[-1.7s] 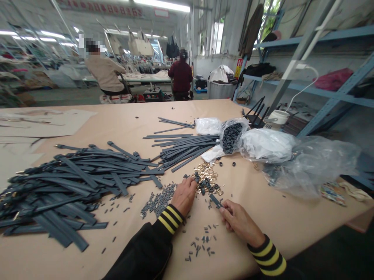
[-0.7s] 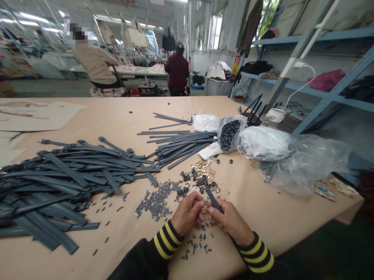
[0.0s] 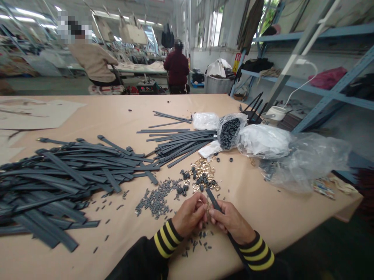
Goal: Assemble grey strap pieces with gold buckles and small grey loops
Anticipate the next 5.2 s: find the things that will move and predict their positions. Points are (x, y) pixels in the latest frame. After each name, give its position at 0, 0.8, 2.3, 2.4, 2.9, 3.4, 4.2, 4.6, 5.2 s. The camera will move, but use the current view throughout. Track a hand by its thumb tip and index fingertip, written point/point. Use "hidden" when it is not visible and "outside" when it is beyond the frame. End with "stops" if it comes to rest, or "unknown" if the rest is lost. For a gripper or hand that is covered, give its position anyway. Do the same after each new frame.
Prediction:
grey strap: (225, 223) (224, 218) (216, 216) (216, 216) (224, 214) (216, 214) (225, 221) (227, 225) (223, 208)
gold buckle: (208, 208) (207, 202) (211, 213) (211, 213) (214, 209) (214, 212) (215, 213) (216, 221) (206, 205)
left hand: (208, 204)/(206, 207) (209, 202)/(207, 203) (213, 210)/(210, 209) (214, 211)/(210, 209) (214, 208)/(215, 212) (213, 207)/(212, 211) (219, 219)/(220, 213) (220, 225)/(216, 222) (212, 204)/(208, 209)
right hand: (210, 209)/(212, 216) (215, 203)/(214, 204) (213, 216)/(212, 215) (213, 214)/(213, 217) (216, 210)/(218, 213) (214, 211)/(220, 213) (221, 217)/(224, 219) (224, 223)/(225, 229) (218, 213)/(223, 217)

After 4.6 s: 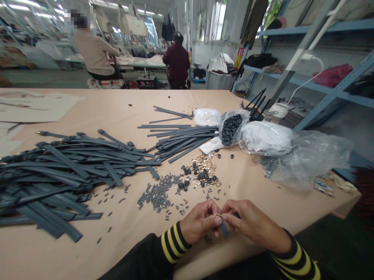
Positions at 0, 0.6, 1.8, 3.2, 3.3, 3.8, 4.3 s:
grey strap: (228, 219) (223, 203) (229, 194) (233, 190) (236, 194) (239, 212) (236, 215)
gold buckle: (217, 215) (207, 200) (201, 195) (204, 200) (204, 200) (207, 204) (208, 206)
small grey loop: hidden hidden (211, 182) (213, 201) (216, 199) (222, 209) (220, 211)
left hand: (222, 219)/(217, 216) (213, 199)/(209, 203) (208, 194)/(207, 204) (213, 200)/(213, 204) (212, 199)/(211, 206) (215, 204)/(214, 212) (218, 207)/(215, 214)
right hand: (224, 217)/(226, 223) (219, 208)/(223, 212) (211, 187)/(211, 182) (216, 207)/(208, 196) (223, 199)/(217, 188) (227, 211)/(228, 218) (225, 215)/(228, 223)

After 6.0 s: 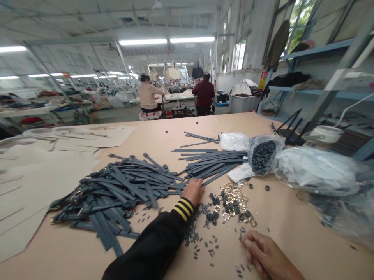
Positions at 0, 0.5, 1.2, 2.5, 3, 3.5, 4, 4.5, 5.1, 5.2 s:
grey strap: hidden (248, 204) (287, 239) (280, 239) (273, 238) (286, 275) outside (252, 245) (253, 241) (251, 242)
left hand: (202, 188)/(203, 186) (228, 208)/(227, 213) (234, 227)/(233, 237) (234, 230)/(231, 227) (234, 229)/(232, 228) (234, 232)/(233, 232) (235, 239)/(240, 248) (216, 214)/(219, 215) (228, 221)/(225, 224) (227, 221)/(225, 224)
right hand: (242, 237)/(245, 249) (254, 228)/(243, 228) (265, 231)/(259, 237) (269, 235)/(262, 233) (255, 234)/(253, 235) (239, 243)/(238, 248) (240, 243)/(242, 249) (241, 234)/(241, 242) (242, 233)/(245, 244) (241, 234)/(245, 246)

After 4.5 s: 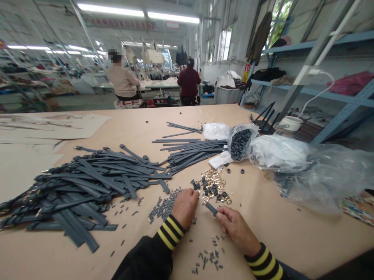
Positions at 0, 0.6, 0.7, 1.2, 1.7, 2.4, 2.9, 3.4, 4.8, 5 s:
grey strap: (225, 220) (225, 217) (224, 217) (226, 226) (246, 241) (224, 211) (229, 211) (230, 213) (234, 215) (228, 210)
small grey loop: hidden (205, 202) (205, 203) (213, 214) (215, 220) hidden hidden hidden hidden hidden
left hand: (195, 198)/(199, 199) (204, 203)/(203, 205) (204, 203)/(203, 206) (214, 213)/(210, 208) (215, 213)/(211, 214) (205, 200)/(208, 202) (217, 207)/(213, 211) (220, 213)/(216, 213) (218, 215)/(220, 221) (216, 211)/(217, 215)
right hand: (217, 212)/(217, 219) (217, 211)/(219, 220) (216, 212)/(219, 221) (218, 216)/(220, 225) (217, 221)/(219, 227) (225, 210)/(226, 217) (221, 211)/(222, 214) (220, 212)/(220, 217) (224, 215)/(225, 222) (227, 211)/(223, 215)

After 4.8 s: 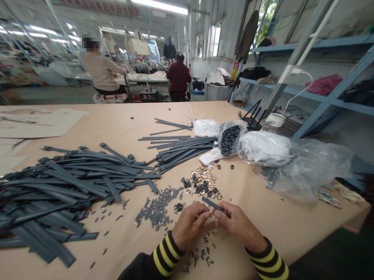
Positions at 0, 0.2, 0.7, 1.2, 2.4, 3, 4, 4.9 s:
grey strap: (224, 212) (219, 207) (218, 222) (214, 220) (210, 216) (212, 216) (220, 232) (223, 228)
gold buckle: (210, 212) (208, 209) (204, 208) (211, 217) (210, 216) (212, 219) (214, 229) (209, 221)
left hand: (209, 213)/(211, 218) (207, 209)/(208, 213) (203, 205)/(202, 210) (212, 212)/(211, 218) (208, 210)/(209, 217) (212, 217)/(212, 219) (217, 226)/(214, 230) (216, 222)/(209, 218)
right hand: (215, 213)/(216, 219) (218, 208)/(213, 213) (219, 222)/(210, 223) (214, 218)/(214, 219) (214, 219)/(213, 221) (212, 217)/(216, 218) (220, 230)/(222, 233) (222, 230)/(218, 233)

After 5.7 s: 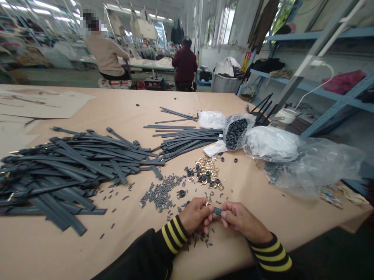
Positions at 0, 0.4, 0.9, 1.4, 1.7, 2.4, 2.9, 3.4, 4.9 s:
grey strap: (222, 213) (224, 215) (237, 200) (236, 199) (235, 199) (233, 195) (232, 194) (232, 192) (233, 196)
gold buckle: (208, 205) (209, 207) (203, 200) (205, 203) (205, 203) (203, 202) stops
small grey loop: hidden hidden hidden hidden (208, 177) (225, 198) (220, 199) (220, 203) (214, 200)
left hand: (217, 206)/(211, 211) (219, 210)/(214, 212) (212, 199)/(209, 206) (214, 202)/(210, 206) (214, 201)/(209, 204) (212, 198)/(208, 204) stops
right hand: (221, 213)/(220, 220) (222, 214)/(222, 219) (216, 186)/(215, 188) (214, 180)/(212, 181) (209, 180)/(208, 180) (223, 200)/(228, 201) (216, 201)/(223, 206) (222, 205)/(224, 202) (218, 205)/(217, 200)

